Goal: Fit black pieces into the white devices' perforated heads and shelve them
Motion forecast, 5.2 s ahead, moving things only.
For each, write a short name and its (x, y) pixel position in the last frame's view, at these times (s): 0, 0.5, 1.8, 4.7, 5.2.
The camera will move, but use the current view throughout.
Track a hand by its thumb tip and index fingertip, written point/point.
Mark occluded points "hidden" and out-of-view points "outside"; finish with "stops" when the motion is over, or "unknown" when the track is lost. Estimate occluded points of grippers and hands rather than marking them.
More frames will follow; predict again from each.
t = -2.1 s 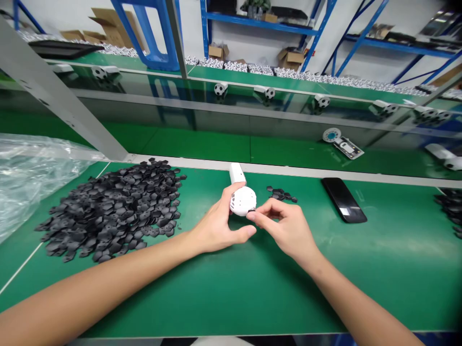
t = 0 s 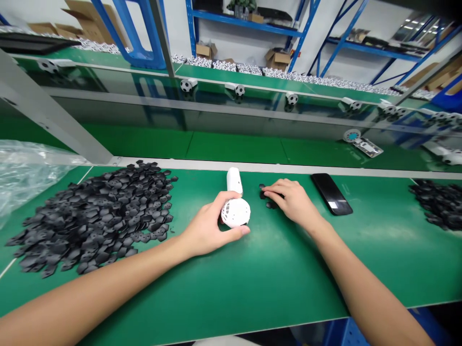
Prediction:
white handheld fan with round perforated head: (235, 202) (235, 201) (235, 203) (217, 204) (217, 204)
right hand: (267, 192)/(262, 192) (258, 202)/(250, 201) (264, 208)/(254, 205) (254, 207)/(249, 208) (258, 204)/(252, 203)

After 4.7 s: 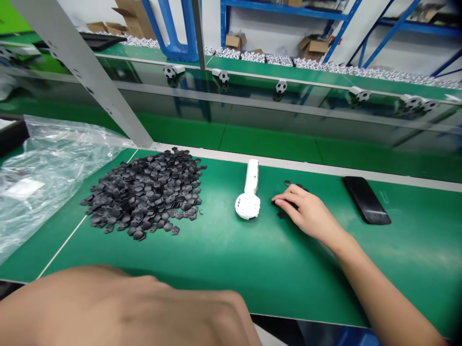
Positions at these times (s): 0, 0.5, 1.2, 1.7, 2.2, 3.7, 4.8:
white handheld fan with round perforated head: (249, 194) (249, 194) (257, 176) (261, 178) (268, 184) (263, 178) (276, 198)
small black pentagon piece: hidden hidden (279, 196) (267, 209) (266, 219) hidden hidden
right hand: (279, 201)/(273, 201) (285, 199)/(277, 197) (282, 199)/(277, 199) (267, 211)/(269, 214) (261, 223)/(277, 229) (274, 203)/(272, 204) (261, 217)/(267, 219)

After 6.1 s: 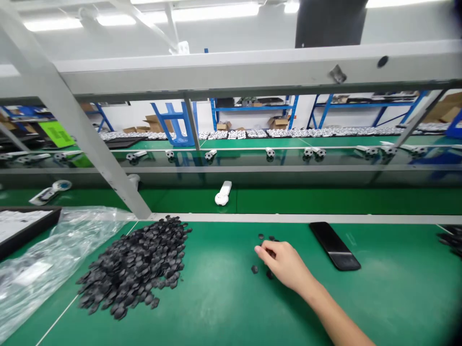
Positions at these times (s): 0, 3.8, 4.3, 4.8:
right hand: (258, 249)/(269, 265) (273, 230)/(272, 236) (266, 238)/(265, 242) (260, 258)/(264, 262)

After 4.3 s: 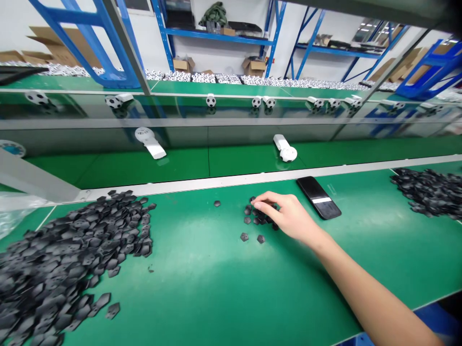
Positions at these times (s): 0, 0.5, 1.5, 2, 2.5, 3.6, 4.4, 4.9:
white handheld fan with round perforated head: (149, 142) (149, 142) (149, 142) (193, 145) (214, 147) (185, 303) (165, 318) (169, 329)
small black pentagon piece: hidden hidden hidden hidden hidden (240, 214) (222, 234) hidden
right hand: (256, 204)/(255, 208) (249, 226)/(253, 228) (259, 199)/(257, 201) (278, 189)/(276, 193) (269, 198)/(262, 196) (240, 215)/(241, 218) (225, 236)/(231, 242) (225, 234)/(219, 212)

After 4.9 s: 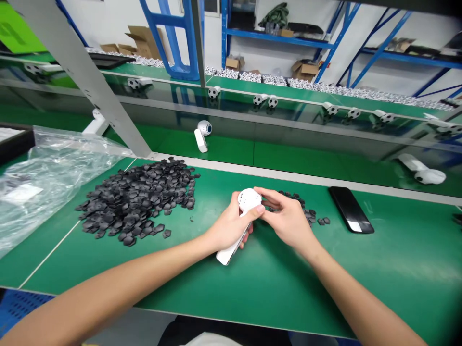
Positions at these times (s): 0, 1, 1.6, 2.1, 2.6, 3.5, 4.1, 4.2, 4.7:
white handheld fan with round perforated head: (242, 220) (235, 219) (247, 208) (252, 210) (251, 216) (241, 194) (245, 204) stops
small black pentagon piece: hidden hidden (258, 219) (259, 221) (258, 229) hidden hidden hidden hidden
left hand: (263, 206)/(251, 203) (248, 194)/(248, 202) (256, 230)/(249, 192) (268, 233)/(252, 199) (264, 236)/(251, 209) (248, 213)/(244, 182) (247, 228)/(249, 198) (250, 231)/(249, 198) (267, 241)/(253, 201)
right hand: (255, 208)/(252, 190) (266, 213)/(269, 222) (256, 223)/(260, 236) (256, 224)/(263, 228) (280, 198)/(272, 201) (267, 198)/(264, 203) (254, 226)/(259, 231) (253, 225)/(259, 231) (248, 227)/(274, 239)

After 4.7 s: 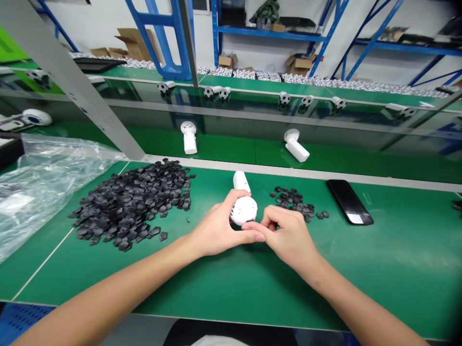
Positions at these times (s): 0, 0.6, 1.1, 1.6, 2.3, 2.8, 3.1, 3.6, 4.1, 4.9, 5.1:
white handheld fan with round perforated head: (243, 203) (243, 204) (241, 201) (234, 196) (239, 195) (244, 191) (246, 192) (245, 192) (252, 197) (239, 186) (233, 183)
small black pentagon piece: hidden hidden hidden hidden (259, 211) (255, 221) (253, 224) (252, 223) (247, 220) (241, 215) hidden
left hand: (264, 238)/(250, 199) (266, 236)/(253, 204) (247, 209)/(246, 194) (249, 209)/(238, 185) (252, 222)/(249, 198) (255, 235)/(257, 207) (264, 238)/(258, 210) (267, 242)/(258, 209) (268, 246)/(263, 224) (252, 214)/(228, 172) (251, 214)/(241, 193)
right hand: (245, 225)/(272, 236) (247, 227)/(262, 214) (271, 199)/(265, 198) (274, 215)/(274, 214) (261, 213)/(263, 214) (252, 230)/(257, 226) (250, 233)/(258, 229) (247, 232)/(260, 232) (247, 240)/(262, 238) (275, 222)/(295, 233) (274, 219)/(287, 235)

